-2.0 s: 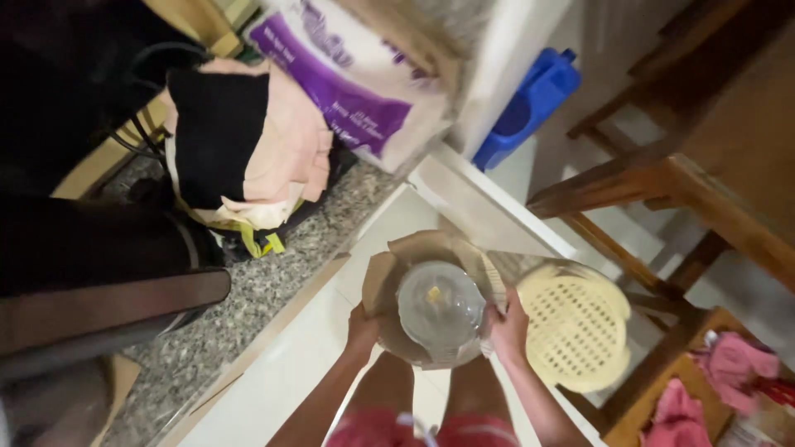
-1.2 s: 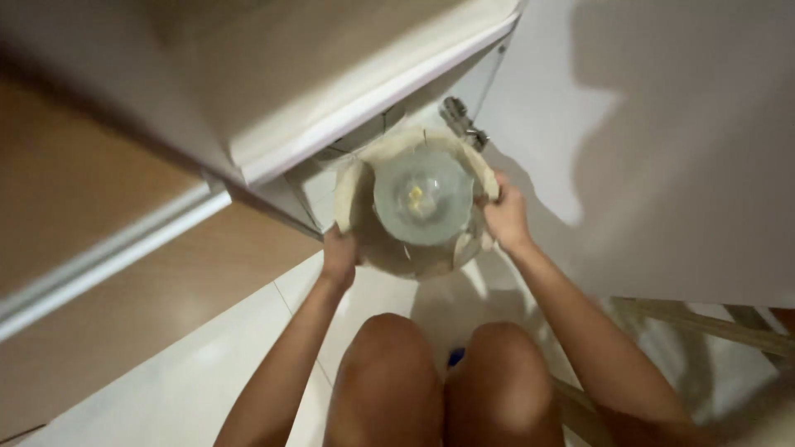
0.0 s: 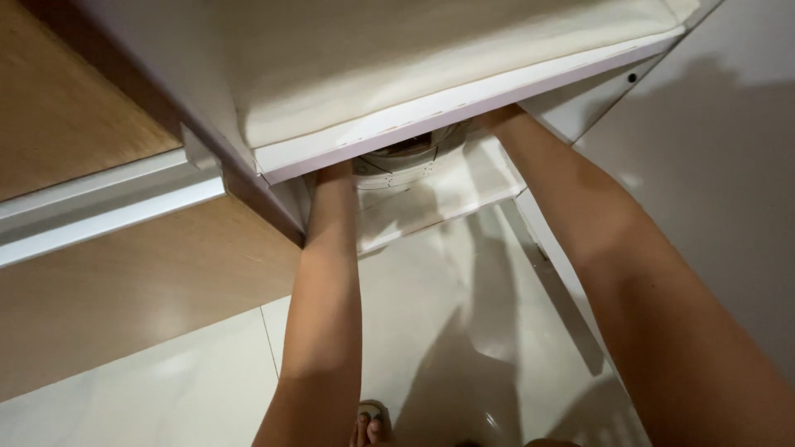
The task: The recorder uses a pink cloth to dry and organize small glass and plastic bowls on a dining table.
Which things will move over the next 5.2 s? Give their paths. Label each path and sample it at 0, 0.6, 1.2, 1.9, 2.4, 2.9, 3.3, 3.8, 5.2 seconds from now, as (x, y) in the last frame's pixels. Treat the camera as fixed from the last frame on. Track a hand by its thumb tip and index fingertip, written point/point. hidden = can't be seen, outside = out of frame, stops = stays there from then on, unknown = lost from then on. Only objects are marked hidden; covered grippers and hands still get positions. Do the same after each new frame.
beige plastic container holding a glass bowl: (407, 156) (398, 141) (429, 125) (443, 120) (396, 116) (316, 165) hidden hidden hidden
wooden cabinet door with white inside: (708, 186) (708, 186) (708, 186) (708, 186) (708, 186) (708, 186) (457, 137) (434, 222) (399, 229)
left hand: (342, 144)/(344, 145) (338, 145)/(342, 149) (373, 132)/(377, 138) (401, 104)/(392, 106) (361, 127)/(344, 125) (370, 231)/(361, 230) (362, 270)/(367, 233) (336, 240)/(368, 241) (534, 414)/(551, 381)
right hand: (464, 75)/(461, 71) (462, 62)/(452, 71) (480, 128)/(467, 134) (492, 105)/(476, 109) (439, 104)/(441, 104) (417, 200)/(420, 187) (531, 192)/(530, 186) (374, 225)/(375, 221) outside

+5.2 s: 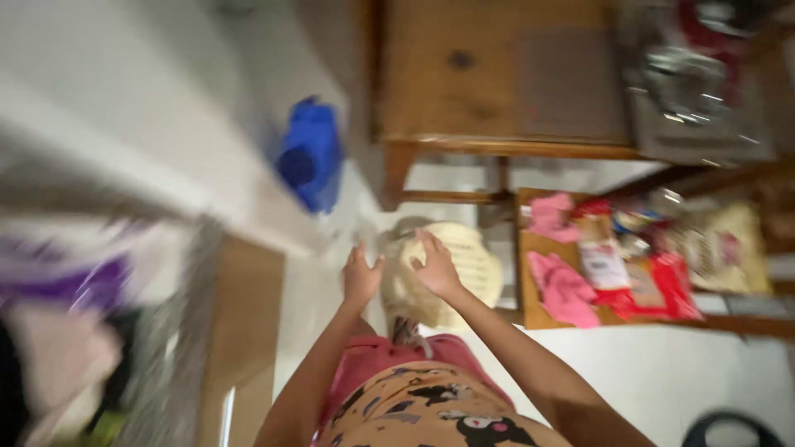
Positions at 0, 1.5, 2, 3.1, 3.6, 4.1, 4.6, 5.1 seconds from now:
rectangular steel tray with brass handles: (696, 106) (675, 46) (706, 26) (610, 32) (582, 43) (579, 9) stops
red lidded pot on an ornate silver platter: (689, 56) (689, 56) (689, 56) (689, 56) (689, 56) (535, 34) (526, 47) (529, 38)
left hand: (384, 256)/(363, 239) (579, 68)/(571, 67) (605, 60)/(594, 56) (509, 66)/(495, 61) (496, 72)/(486, 72) (502, 6)/(493, 47) outside/(490, 34) outside/(499, 28)
right hand: (412, 262)/(418, 232) (646, 154)/(646, 183) (670, 148)/(663, 169) (582, 156)/(573, 172) (566, 160)/(563, 180) (608, 58)/(599, 73) (550, 85)/(547, 76) (563, 66)/(561, 75)

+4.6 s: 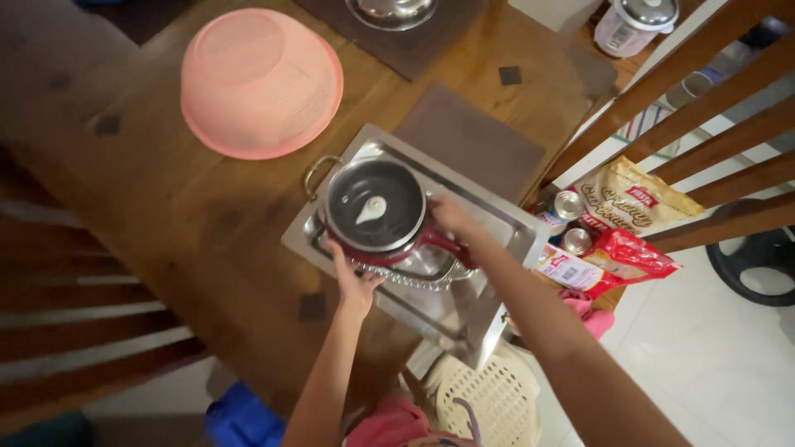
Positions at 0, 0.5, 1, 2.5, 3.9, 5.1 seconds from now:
rectangular steel tray with brass handles: (416, 248) (416, 248) (416, 248) (416, 248) (416, 248) (439, 270)
red lidded pot on an ornate silver platter: (385, 221) (385, 234) (453, 166) (499, 150) stops
pink cloth: hidden hidden hidden (527, 293) (487, 352) (509, 338)
left hand: (328, 250)/(347, 249) (343, 252)/(353, 254) (415, 170)/(417, 175) (525, 349)/(516, 320) (477, 367)/(470, 358) (325, 219)/(317, 218)
right hand: (431, 213)/(420, 206) (428, 199)/(432, 198) (502, 136)/(501, 146) (498, 302)/(501, 288) (535, 347)/(522, 347) (527, 335)/(529, 327)

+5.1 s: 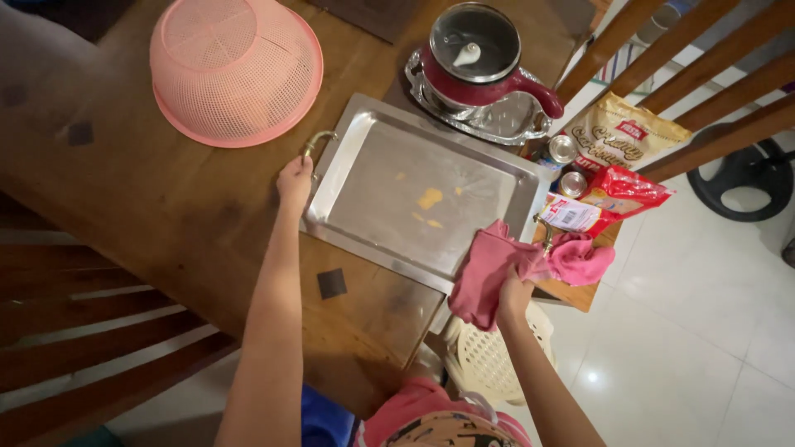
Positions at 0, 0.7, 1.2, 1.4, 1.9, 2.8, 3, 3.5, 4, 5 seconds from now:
rectangular steel tray with brass handles: (425, 199) (443, 308) (517, 368) (548, 388) outside outside outside outside outside outside
pink cloth: (493, 273) (552, 325) (637, 383) (548, 388) (513, 444) outside outside outside outside outside
left hand: (310, 157)/(302, 158) (303, 309)/(315, 317) (386, 366)/(394, 387) (418, 378)/(425, 397) outside outside outside outside outside outside
right hand: (510, 263)/(512, 258) (571, 312)/(575, 298) (641, 379)/(634, 365) (542, 427)/(534, 426) outside outside outside outside outside outside

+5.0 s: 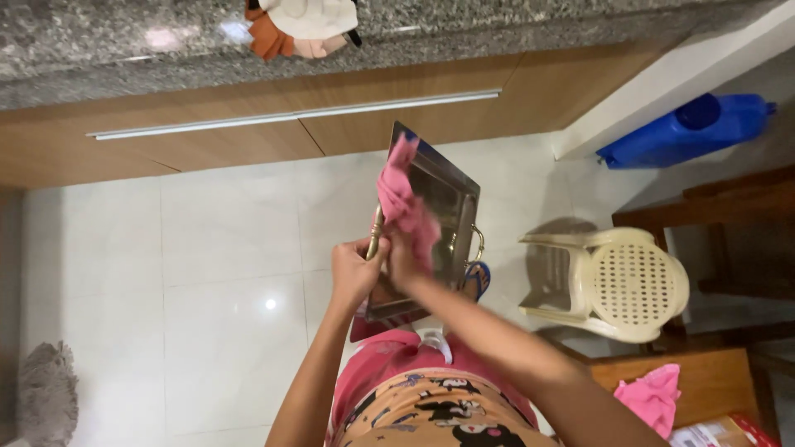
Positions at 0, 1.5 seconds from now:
rectangular steel tray with brass handles: (425, 226) (408, 222)
pink cloth: (405, 201) (487, 234)
left hand: (386, 239)/(381, 252) (345, 227)/(344, 262)
right hand: (393, 217)/(380, 213) (490, 216)/(471, 210)

